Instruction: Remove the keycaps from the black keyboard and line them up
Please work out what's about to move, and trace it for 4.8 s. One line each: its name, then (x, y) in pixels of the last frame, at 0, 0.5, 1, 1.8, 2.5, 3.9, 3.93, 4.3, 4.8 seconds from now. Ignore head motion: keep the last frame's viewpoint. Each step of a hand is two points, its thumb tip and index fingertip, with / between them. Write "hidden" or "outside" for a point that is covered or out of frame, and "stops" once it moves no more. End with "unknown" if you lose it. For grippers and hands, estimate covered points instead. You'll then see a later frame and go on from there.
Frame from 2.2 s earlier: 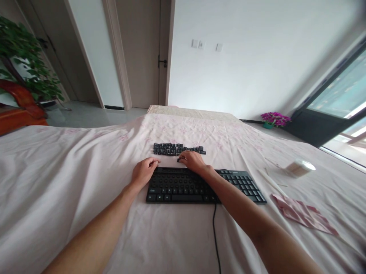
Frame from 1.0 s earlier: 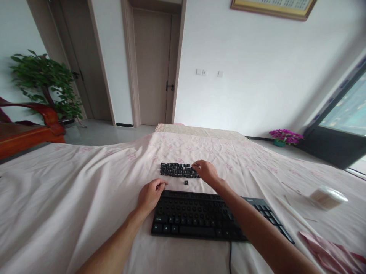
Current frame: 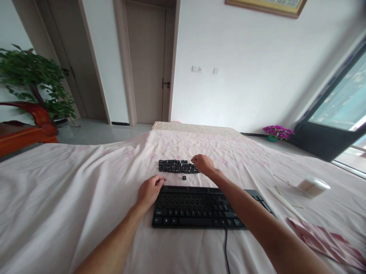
wire keycap puller with black handle: hidden hidden hidden hidden (204, 157) (220, 185) (221, 186) (231, 185) hidden
black keycap: (184, 177) (184, 177) (184, 177) (184, 178) (187, 160) hidden hidden hidden hidden
right hand: (193, 161)/(193, 163) (188, 159)/(188, 160) (192, 161)/(191, 160) (185, 178)/(184, 177) (188, 159)/(187, 159) (224, 170)/(209, 178) (223, 172)/(209, 178) (228, 171)/(218, 173) (195, 157)/(196, 159)

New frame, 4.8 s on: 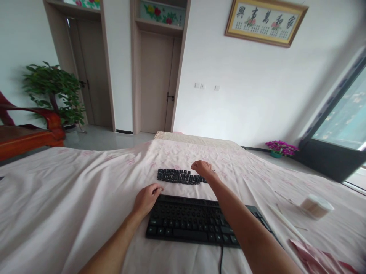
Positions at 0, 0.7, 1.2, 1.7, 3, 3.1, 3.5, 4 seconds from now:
wire keycap puller with black handle: hidden hidden hidden (211, 200) (216, 206) (217, 206) (220, 209) (219, 208)
right hand: (194, 168)/(194, 170) (191, 172)/(190, 171) (193, 161)/(193, 167) (215, 189)/(202, 190) (222, 195)/(211, 194) (222, 195)/(211, 194) (229, 196)/(215, 199) (226, 197)/(214, 200)

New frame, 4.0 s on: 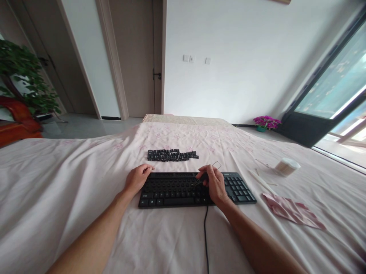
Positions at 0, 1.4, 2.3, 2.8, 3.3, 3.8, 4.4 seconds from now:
wire keycap puller with black handle: (204, 177) (185, 183) (174, 186) (167, 187) (168, 185) (186, 140) (180, 143)
right hand: (210, 167)/(200, 170) (190, 177)/(182, 182) (179, 182)/(171, 183) (173, 187)/(164, 185) (175, 183)/(166, 183) (188, 135)/(185, 139) (181, 139)/(178, 142)

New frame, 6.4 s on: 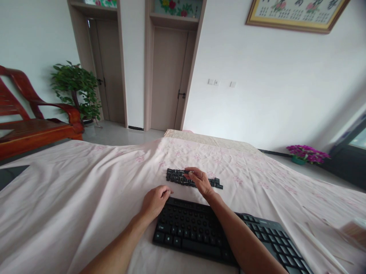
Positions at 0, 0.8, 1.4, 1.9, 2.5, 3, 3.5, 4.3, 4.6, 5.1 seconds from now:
wire keycap puller with black handle: (190, 174) (213, 174) (248, 227) (242, 228) (246, 239) (247, 221) (222, 216) hidden hidden hidden
black keycap: hidden hidden hidden hidden hidden (226, 222) (218, 217) (205, 174) stops
left hand: (168, 191)/(173, 193) (169, 193)/(172, 194) (216, 220)/(221, 221) (219, 227)/(226, 230) (234, 240)/(229, 239) (223, 225)/(224, 212) (217, 224)/(219, 202) (204, 220)/(211, 215) stops
right hand: (191, 172)/(186, 170) (218, 170)/(211, 173) (249, 223)/(238, 233) (242, 225)/(230, 235) (249, 234)/(240, 242) (251, 215)/(240, 214) (223, 219)/(223, 221) (209, 174)/(208, 174) (206, 174)/(205, 174) (206, 175)/(205, 175)

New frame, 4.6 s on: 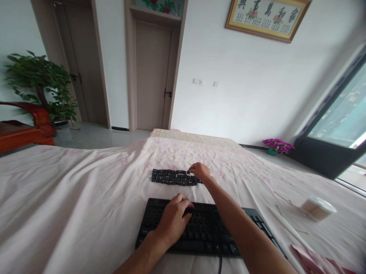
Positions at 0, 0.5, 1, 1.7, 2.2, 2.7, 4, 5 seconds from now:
wire keycap puller with black handle: hidden hidden (210, 172) (230, 215) (228, 221) (231, 230) (220, 204) hidden
black keycap: hidden hidden hidden hidden hidden hidden (214, 206) (193, 173)
left hand: (188, 215)/(195, 211) (188, 215)/(194, 210) (189, 216)/(195, 212) (208, 224)/(214, 219) (214, 230)/(216, 233) (223, 230)/(218, 233) (202, 215)/(205, 208) (197, 215)/(200, 209)
right hand: (191, 171)/(191, 171) (191, 172)/(191, 172) (206, 169)/(201, 176) (230, 212)/(223, 221) (227, 220)/(220, 232) (233, 229)/(225, 238) (217, 204)/(214, 205) (195, 172)/(195, 172)

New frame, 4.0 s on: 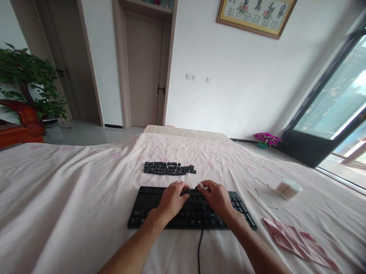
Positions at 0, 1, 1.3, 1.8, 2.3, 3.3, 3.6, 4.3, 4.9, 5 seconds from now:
wire keycap puller with black handle: (203, 186) hidden hidden (196, 157) (215, 190) (210, 202) (211, 201) (203, 194) (200, 177) (203, 166)
black keycap: (198, 188) (183, 164) stops
black keycap: hidden hidden hidden hidden hidden hidden hidden (198, 197) (191, 182) (194, 171)
left hand: (188, 196)/(190, 191) (184, 197)/(186, 192) (184, 197)/(186, 193) (184, 198)/(186, 194) (188, 200)/(192, 196) (208, 206)/(204, 210) (207, 202)/(207, 207) (198, 202)/(194, 178) (179, 195)/(186, 175) (173, 195)/(180, 186)
right hand: (200, 186)/(198, 188) (185, 163)/(185, 163) (185, 163)/(185, 164) (191, 154)/(188, 162) (210, 189)/(208, 193) (209, 201)/(206, 208) (213, 199)/(207, 205) (201, 196)/(201, 197) (194, 183)/(193, 182) (195, 173)/(195, 172)

